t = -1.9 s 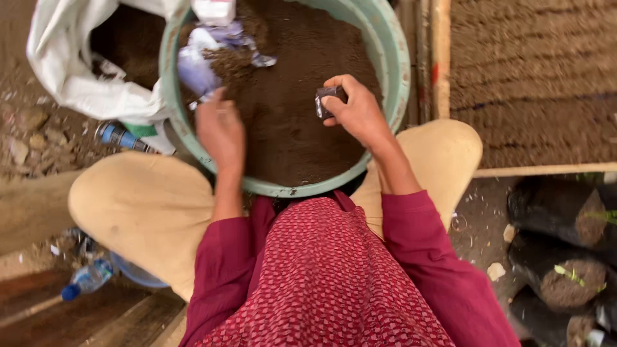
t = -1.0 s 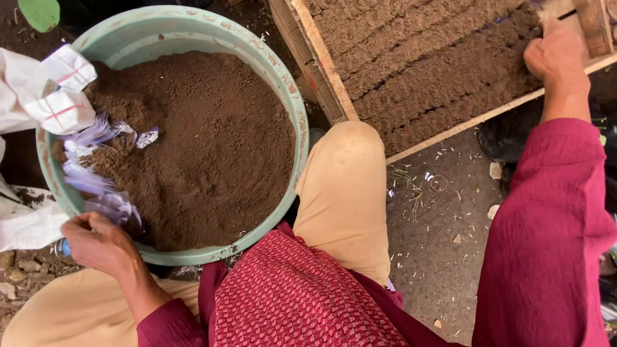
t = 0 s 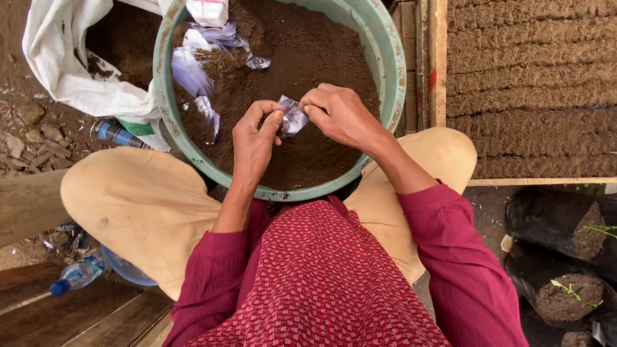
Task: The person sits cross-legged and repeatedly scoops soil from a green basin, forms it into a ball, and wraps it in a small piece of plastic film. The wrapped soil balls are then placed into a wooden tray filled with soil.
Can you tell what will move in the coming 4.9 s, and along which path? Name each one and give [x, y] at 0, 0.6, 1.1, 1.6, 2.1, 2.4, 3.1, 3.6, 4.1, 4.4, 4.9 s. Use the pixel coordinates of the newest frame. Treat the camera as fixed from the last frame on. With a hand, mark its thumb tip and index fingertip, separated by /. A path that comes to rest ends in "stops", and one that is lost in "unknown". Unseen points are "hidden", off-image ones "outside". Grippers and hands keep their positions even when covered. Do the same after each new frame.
small clear plastic seedling bag: [291, 116] [281, 122] [282, 122] [280, 124] [277, 125] [277, 128] [277, 113] [275, 112] [261, 106] [263, 107] [301, 129]
left hand: [278, 109]/[283, 108] [276, 116]/[276, 115] [271, 111]/[276, 113] [265, 111]/[277, 129] [260, 104]/[271, 112] [267, 107]/[277, 111] [202, 118]/[193, 115] [268, 117]/[268, 116] [246, 103]/[248, 101] [252, 102]/[256, 99] [293, 130]/[294, 129]
right hand: [306, 107]/[305, 112] [291, 115]/[290, 116] [292, 108]/[291, 115] [267, 131]/[282, 137] [306, 97]/[292, 101] [290, 118]/[282, 121] [287, 117]/[292, 121] [278, 126]/[284, 129] [261, 83]/[270, 75] [268, 107]/[279, 105] [306, 113]/[319, 114]

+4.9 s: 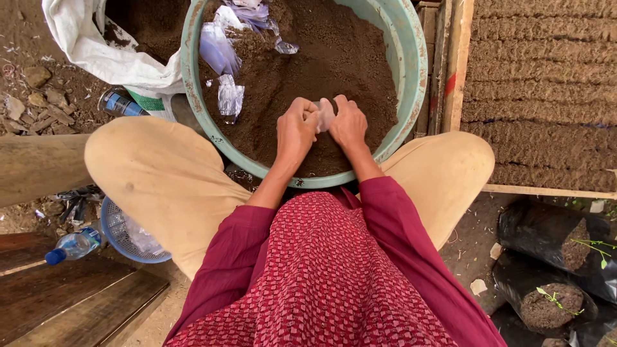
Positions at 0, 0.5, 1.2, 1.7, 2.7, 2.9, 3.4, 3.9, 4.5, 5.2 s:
small clear plastic seedling bag: [324, 115] [322, 121] [318, 120] [314, 116] [315, 109] [320, 100] [434, 93] outside hidden hidden
small clear plastic seedling bag: [229, 96] [229, 96] [229, 96] [229, 96] [229, 96] [229, 96] [232, 82] [223, 97] [291, 84] [345, 96]
left hand: [316, 115]/[317, 114] [315, 116]/[312, 125] [310, 123]/[310, 113] [299, 110]/[307, 103] [308, 106]/[311, 96] [310, 108]/[311, 97] [236, 91]/[231, 97] [214, 94]/[211, 92] [288, 84]/[281, 80] [316, 98]/[308, 83]
right hand: [325, 101]/[335, 105] [338, 53]/[336, 58] [316, 96]/[306, 98] [323, 105]/[316, 100] [328, 101]/[320, 94] [310, 103]/[318, 86] [426, 93]/[428, 82] outside [616, 149]/outside [348, 96]/[352, 107]

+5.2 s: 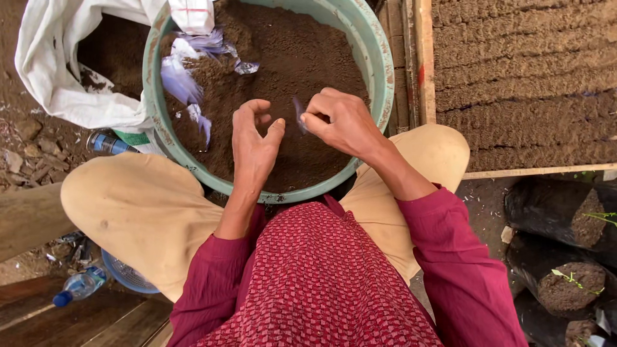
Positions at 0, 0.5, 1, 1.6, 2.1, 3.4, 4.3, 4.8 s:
small clear plastic seedling bag: [300, 114] [271, 114] [278, 128] [281, 133] [281, 137] [272, 123] [257, 113] [264, 112]
left hand: [276, 118]/[266, 104] [271, 115]/[277, 116] [272, 125]/[272, 123] [271, 132]/[271, 140] [272, 136]/[267, 142] [268, 133]/[264, 119] [245, 112]/[249, 100] [256, 111]/[260, 101]
right hand: [305, 112]/[311, 121] [269, 129]/[276, 127] [289, 107]/[291, 113] [275, 57]/[265, 66] [262, 93]/[256, 101] [264, 95]/[255, 108] [277, 142]/[277, 116] [271, 111]/[263, 98]

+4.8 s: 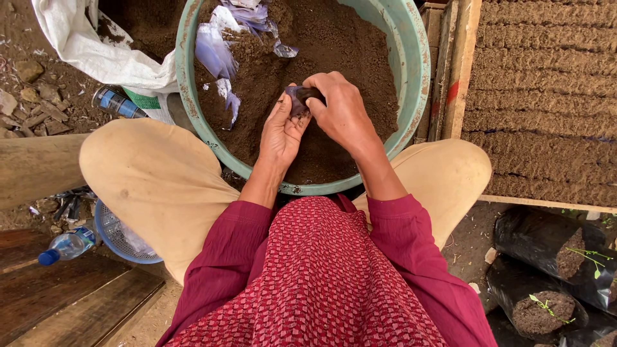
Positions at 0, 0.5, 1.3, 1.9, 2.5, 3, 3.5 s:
small clear plastic seedling bag: [302, 99] [313, 101] outside hidden hidden hidden hidden
small purplish plastic seedling bag: [228, 98] [228, 98] [232, 99] [235, 100] [322, 94] [353, 103] [340, 105]
left hand: [288, 97]/[291, 86] [304, 109]/[305, 95] [223, 81]/[208, 89] [209, 91]/[208, 84] [300, 96]/[295, 91] [340, 97]/[335, 98] [335, 102]/[325, 111]
right hand: [311, 100]/[305, 85] [306, 101]/[313, 84] outside [616, 149]/[608, 164] [541, 92]/[539, 83] [366, 117]/[354, 108] [361, 111]/[349, 111]

